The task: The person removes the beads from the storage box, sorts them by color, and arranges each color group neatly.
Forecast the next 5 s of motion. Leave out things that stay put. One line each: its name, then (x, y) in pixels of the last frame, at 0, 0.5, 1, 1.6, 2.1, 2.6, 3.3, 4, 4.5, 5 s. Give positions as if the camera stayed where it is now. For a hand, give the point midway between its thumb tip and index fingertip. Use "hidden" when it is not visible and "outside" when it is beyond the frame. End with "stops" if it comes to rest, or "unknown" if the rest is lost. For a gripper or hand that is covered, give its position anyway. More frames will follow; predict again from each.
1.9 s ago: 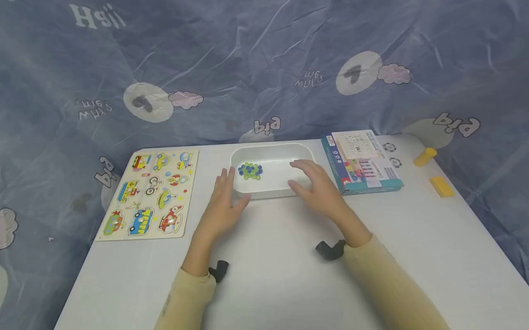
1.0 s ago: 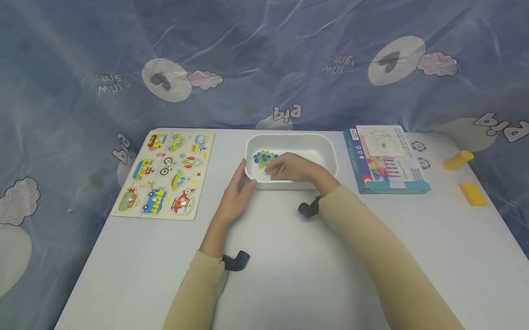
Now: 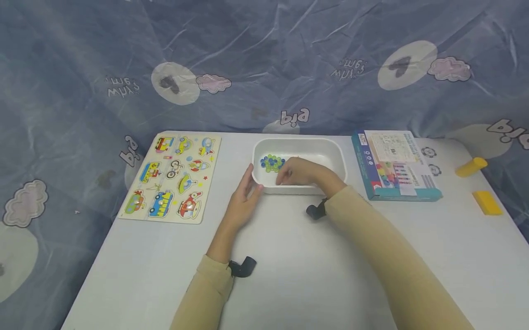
blue glass bead: hidden hidden hidden (278, 174) (278, 202) (276, 216) stops
right hand: (286, 184) (278, 187) (278, 181) (284, 176) (284, 205) (281, 218) (285, 193) (279, 183) (275, 188) (274, 178)

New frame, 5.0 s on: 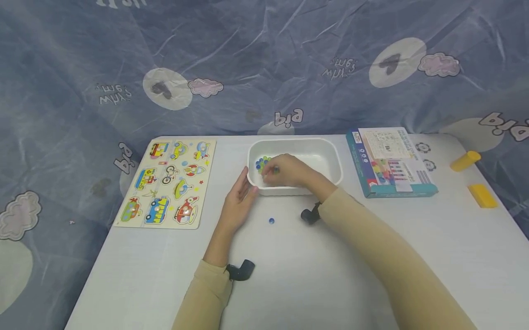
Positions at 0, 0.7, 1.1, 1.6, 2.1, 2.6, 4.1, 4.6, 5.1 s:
yellow-green glass bead: hidden (272, 208) (269, 239) (268, 244) stops
right hand: (269, 179) (276, 213) (275, 244) (273, 249) (275, 211) (282, 178) (283, 187) (285, 189) (282, 180)

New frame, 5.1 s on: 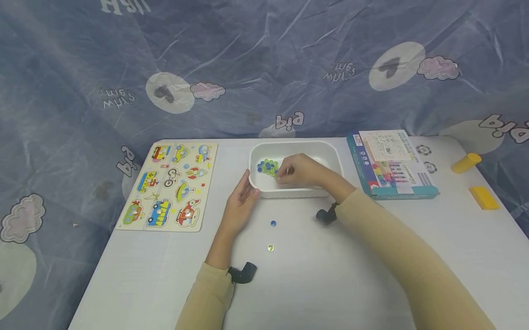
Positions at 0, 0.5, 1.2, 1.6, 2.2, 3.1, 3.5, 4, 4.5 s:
yellow-green glass bead: hidden (286, 192) (281, 245) stops
right hand: (284, 182) (291, 196) (286, 250) (284, 246) (292, 181) (273, 191) (267, 191) (279, 190) (285, 177)

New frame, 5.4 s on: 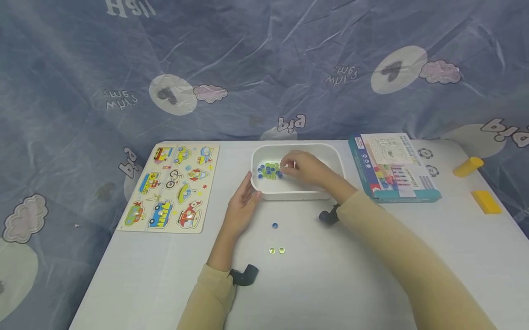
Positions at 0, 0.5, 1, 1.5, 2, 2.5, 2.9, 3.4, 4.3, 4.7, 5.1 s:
yellow-green glass bead: (282, 167) (291, 188) (293, 239) (291, 249) stops
right hand: (287, 170) (296, 193) (298, 241) (297, 253) (296, 253) (299, 210) (305, 180) (311, 192) (287, 192) (283, 191) (280, 181)

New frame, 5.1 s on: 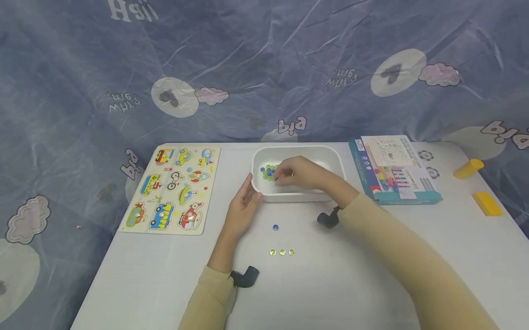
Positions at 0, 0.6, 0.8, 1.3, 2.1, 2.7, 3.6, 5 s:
blue glass bead: (277, 179) (285, 201) (284, 215) (285, 229) stops
right hand: (281, 182) (289, 205) (289, 220) (289, 232) (299, 203) (306, 188) (280, 191) (277, 182)

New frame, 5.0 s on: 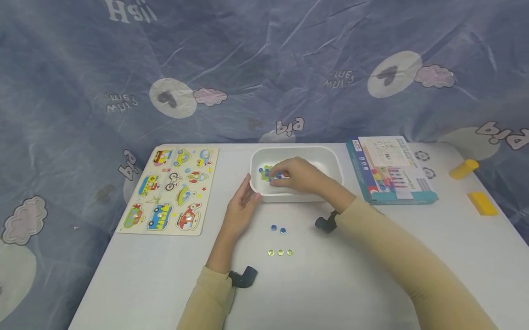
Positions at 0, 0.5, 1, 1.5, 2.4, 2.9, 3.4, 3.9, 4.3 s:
blue glass bead: (272, 179) (289, 201) (294, 224) (293, 228) stops
right hand: (275, 182) (294, 204) (299, 227) (298, 231) (300, 196) (294, 179) (280, 183) stops

